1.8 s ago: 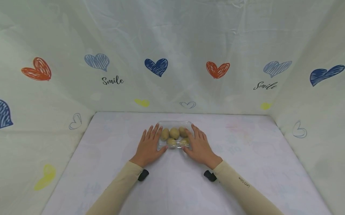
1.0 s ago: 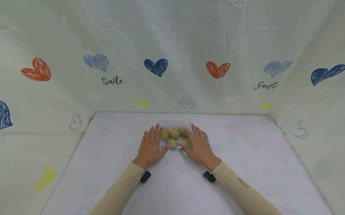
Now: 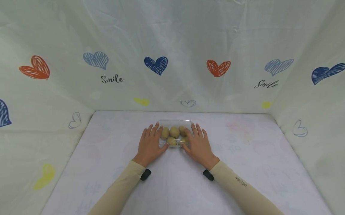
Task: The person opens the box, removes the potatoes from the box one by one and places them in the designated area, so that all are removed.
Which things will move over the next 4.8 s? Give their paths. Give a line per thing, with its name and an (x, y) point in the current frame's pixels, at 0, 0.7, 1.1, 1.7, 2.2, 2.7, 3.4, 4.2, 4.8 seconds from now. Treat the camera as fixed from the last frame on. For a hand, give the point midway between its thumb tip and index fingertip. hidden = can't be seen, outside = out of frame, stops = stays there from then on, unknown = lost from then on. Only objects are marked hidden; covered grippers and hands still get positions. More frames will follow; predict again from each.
left hand: (163, 136) (163, 138) (163, 137) (162, 138) (162, 138) (160, 138) (159, 138) (158, 129) (157, 119)
right hand: (182, 137) (182, 137) (182, 137) (184, 138) (184, 138) (186, 138) (187, 138) (190, 128) (192, 120)

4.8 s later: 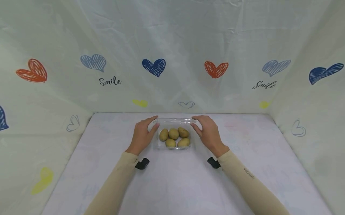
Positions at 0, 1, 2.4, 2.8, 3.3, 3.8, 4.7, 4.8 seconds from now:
clear plastic box with hinged lid: (174, 131) (174, 128) (174, 125) stops
left hand: (156, 121) (154, 117) (153, 135) stops
right hand: (190, 122) (193, 111) (191, 109) (191, 110) (196, 112) (193, 124) (182, 137) (182, 136)

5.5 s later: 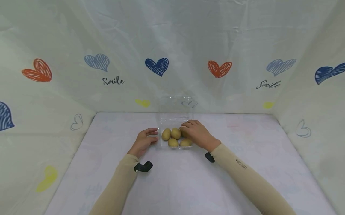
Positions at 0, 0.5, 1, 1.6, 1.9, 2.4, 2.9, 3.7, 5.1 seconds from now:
small yellow potato: (185, 133) (185, 133) (186, 133) (185, 134) (186, 133) (187, 132) (195, 130) (215, 128) (226, 131)
right hand: (182, 133) (182, 133) (183, 135) (184, 135) (183, 136) (184, 135) (193, 132) (214, 130) (225, 133)

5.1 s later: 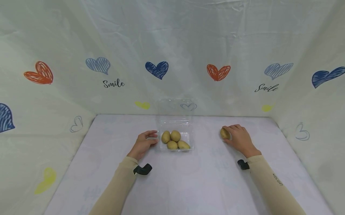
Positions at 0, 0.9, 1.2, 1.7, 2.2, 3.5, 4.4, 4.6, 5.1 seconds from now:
right hand: (224, 135) (224, 135) (225, 135) (224, 132) (208, 132) (175, 137) stops

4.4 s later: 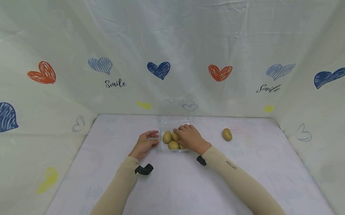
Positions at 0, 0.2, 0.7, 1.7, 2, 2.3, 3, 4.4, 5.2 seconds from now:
small yellow potato: (176, 136) (176, 136) (176, 136) (181, 135) (187, 134) (195, 134) (218, 136) (240, 134) (239, 134)
right hand: (174, 138) (174, 138) (174, 138) (180, 137) (187, 137) (195, 137) (218, 138) (241, 137) (240, 136)

